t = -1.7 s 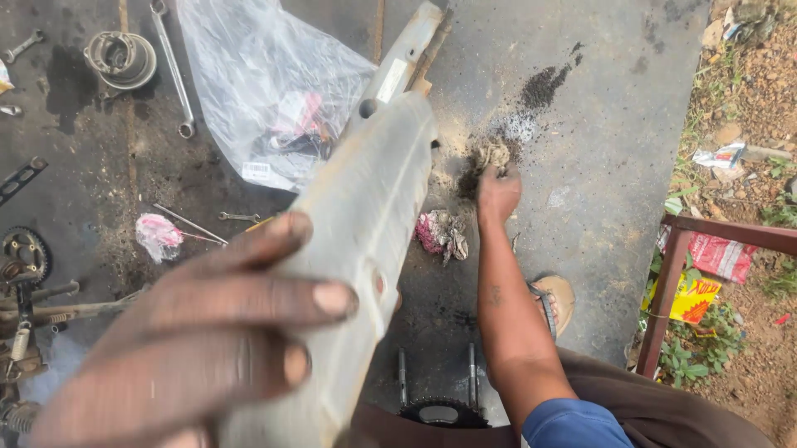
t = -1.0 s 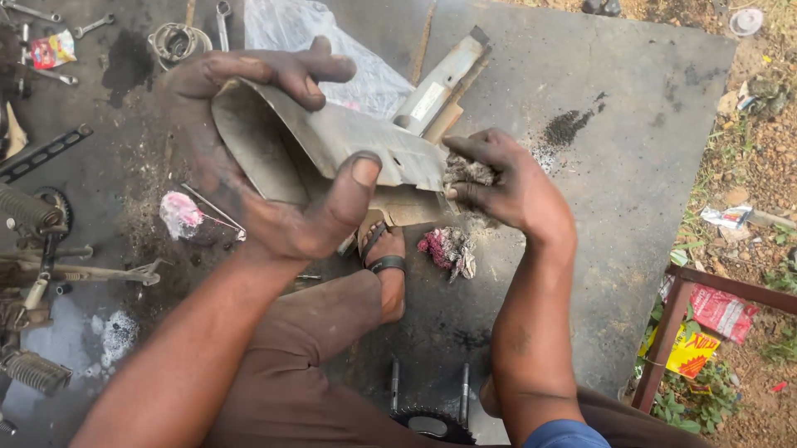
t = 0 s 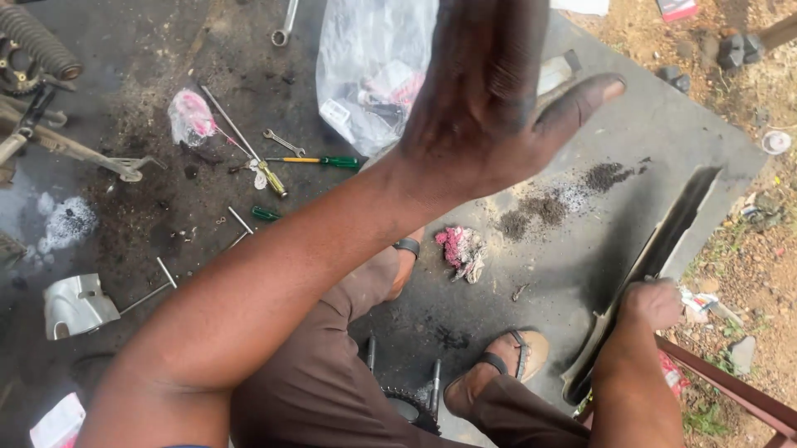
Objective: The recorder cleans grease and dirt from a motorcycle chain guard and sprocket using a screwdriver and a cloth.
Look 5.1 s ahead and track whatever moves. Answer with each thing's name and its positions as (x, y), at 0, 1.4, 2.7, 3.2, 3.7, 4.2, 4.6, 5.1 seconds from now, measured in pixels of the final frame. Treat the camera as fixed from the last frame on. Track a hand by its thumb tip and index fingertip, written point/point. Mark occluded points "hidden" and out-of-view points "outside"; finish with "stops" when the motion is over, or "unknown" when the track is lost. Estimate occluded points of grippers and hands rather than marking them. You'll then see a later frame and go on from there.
plain grey chain guard half: (648, 276) (645, 302) stops
grey chain guard half with black plug and label: (548, 75) (466, 104) (597, 144) (527, 148) (532, 129) (508, 124) (499, 133) (472, 150)
greasy brown rag: hidden (533, 233) (598, 147) (532, 169) (538, 158) (523, 188) (507, 207) (496, 198)
left hand: (564, 91)/outside (386, 149)/(364, 139) (560, 144)/(532, 88) (479, 147)/(492, 81) (505, 96)/(475, 46) (466, 79)/(436, 36) (447, 100)/(432, 45) (403, 129)/(426, 65)
right hand: (647, 282)/(661, 290) (547, 223)/(555, 207) (588, 173)/(622, 159) (532, 175)/(536, 151) (512, 177)/(538, 141) (511, 196)/(520, 180) (504, 215)/(519, 188) (494, 215)/(496, 194)

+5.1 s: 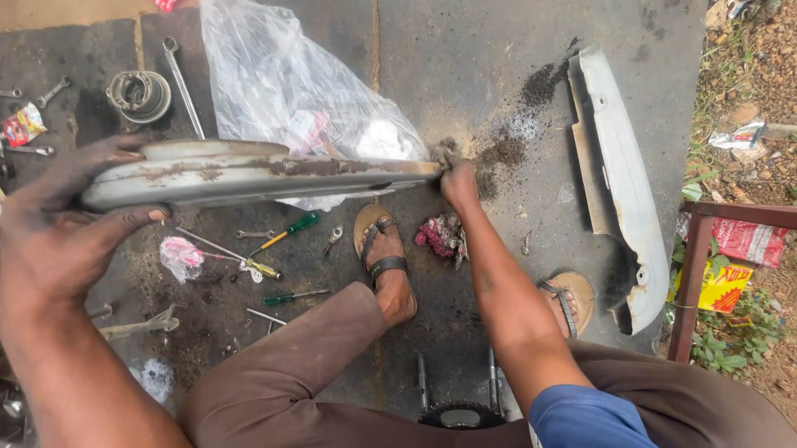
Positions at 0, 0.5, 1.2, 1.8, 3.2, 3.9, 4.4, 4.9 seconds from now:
grey chain guard half with black plug and label: (261, 174) (254, 163) (263, 151) (264, 145) (275, 138) (276, 146) (257, 138) (240, 142)
greasy brown rag: (446, 156) (386, 136) (321, 86) (343, 103) (356, 131) (356, 102) (386, 124) (434, 168)
left hand: (165, 207)/(133, 149) (153, 196)/(118, 137) (182, 190)/(142, 126) (204, 178)/(160, 116) (205, 156)/(147, 100) (191, 160)/(133, 104) (145, 155)/(83, 98) (115, 151)/(71, 122)
right hand: (453, 173)/(445, 152) (392, 158)/(376, 139) (337, 160)/(321, 122) (342, 154)/(342, 112) (349, 138)/(346, 113) (370, 129)/(358, 105) (386, 139)/(383, 113) (433, 189)/(429, 163)

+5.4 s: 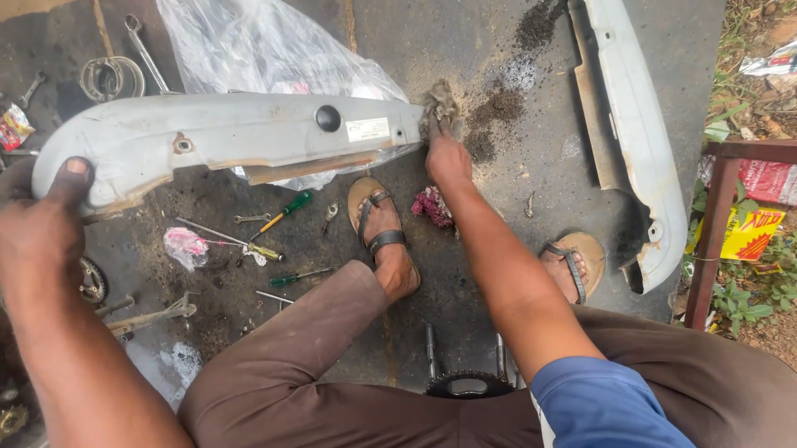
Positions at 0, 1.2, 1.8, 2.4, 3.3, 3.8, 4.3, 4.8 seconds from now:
grey chain guard half with black plug and label: (224, 137) (228, 144) (225, 160) (238, 163) (265, 180) (299, 149) (233, 177) (244, 156)
greasy brown rag: (440, 106) (435, 102) (428, 188) (436, 143) (457, 151) (501, 129) (447, 104) (387, 139)
left hand: (78, 167)/(52, 160) (94, 195)/(62, 169) (76, 184)/(47, 162) (64, 163)/(28, 152) (71, 210)/(109, 134) (163, 210)/(120, 83) (82, 134)/outside (8, 109)/(21, 97)
right hand: (444, 153)/(428, 112) (455, 145)/(436, 111) (431, 196)/(432, 183) (447, 161)/(441, 140) (463, 158)/(468, 148) (495, 127)/(498, 130) (443, 111)/(453, 100) (391, 150)/(394, 137)

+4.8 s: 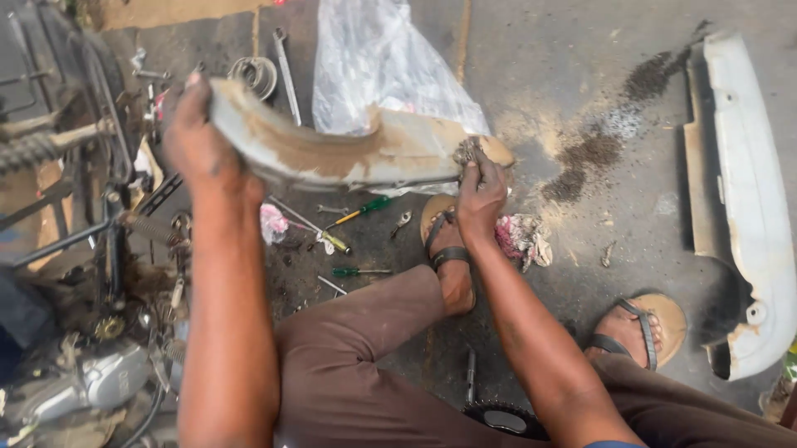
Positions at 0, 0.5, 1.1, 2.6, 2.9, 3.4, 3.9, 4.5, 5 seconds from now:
grey chain guard half with black plug and label: (349, 149) (335, 151) (327, 111) (327, 139) (332, 147) (328, 142) (331, 143) (323, 130) (362, 118)
greasy brown rag: (471, 154) (353, 148) (429, 89) (517, 124) (518, 136) (523, 131) (528, 133) (523, 117) (541, 134)
left hand: (197, 88)/(205, 80) (158, 63)/(175, 53) (214, 70)/(201, 69) (169, 134)/(187, 144) (175, 148)/(198, 135) (172, 139)/(184, 160) (173, 138)/(182, 165) (162, 132)/(184, 156) (231, 98)/(239, 137)
right hand: (473, 164)/(477, 153) (385, 161)/(361, 141) (431, 103)/(435, 77) (509, 146)/(504, 133) (516, 148)/(515, 134) (524, 152)/(521, 135) (524, 142)/(517, 137) (524, 138)/(519, 127) (514, 190)/(545, 148)

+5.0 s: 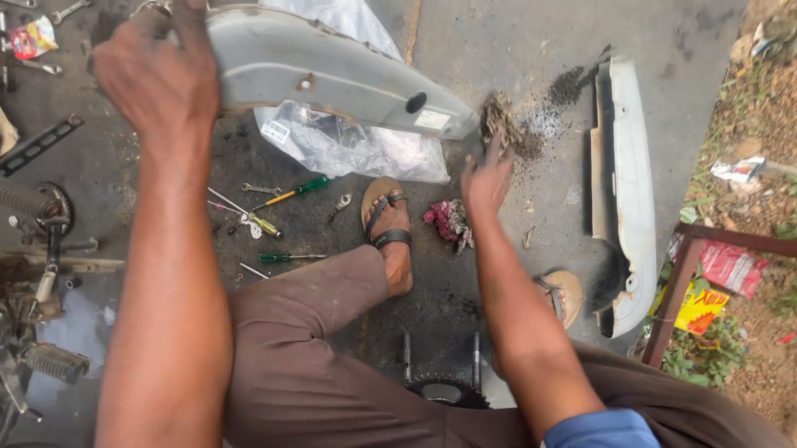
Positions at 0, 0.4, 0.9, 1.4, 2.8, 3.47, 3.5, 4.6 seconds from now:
grey chain guard half with black plug and label: (330, 77) (286, 102) (298, 114) (298, 128) (357, 135) (296, 111) (303, 106) (318, 105)
pink and white rag: (448, 221) (417, 232) (437, 193) (447, 192) (473, 146) (467, 151) (473, 153) (473, 133)
left hand: (178, 19)/(173, 74) (241, 74)/(178, 70) (223, 27)/(169, 51) (219, 25)/(189, 40) outside/(283, 18) (271, 45)/(181, 24) (268, 42)/(180, 29) (218, 53)/(126, 52)
right hand: (458, 176)/(487, 140) (433, 224)/(448, 216) (452, 172)/(464, 172) (458, 165)/(465, 164) (500, 110)/(483, 102) (496, 120)/(496, 118) (498, 124)/(499, 121) (430, 150)/(437, 125)

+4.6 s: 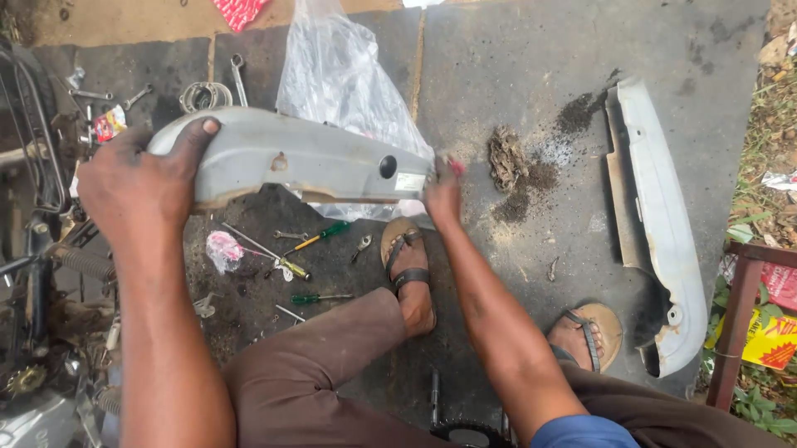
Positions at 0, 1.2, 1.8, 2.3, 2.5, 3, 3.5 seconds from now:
grey chain guard half with black plug and label: (299, 159) (317, 153) (295, 152) (295, 156) (299, 153) (315, 158) (637, 76)
pink and white rag: (451, 168) (305, 125) (512, 118) (455, 142) (466, 152) (373, 192) (570, 139)
left hand: (206, 129)/(135, 135) (192, 128)/(170, 125) (215, 133)/(191, 113) (209, 132)/(177, 105) (214, 135)/(175, 97) (266, 158)/(206, 110) (276, 225)/(135, 183)
right hand: (422, 182)/(427, 158) (341, 190)/(330, 143) (530, 118)/(503, 106) (480, 126)/(485, 112) (487, 133)/(477, 123) (361, 213)/(353, 101) (572, 123)/(724, 56)

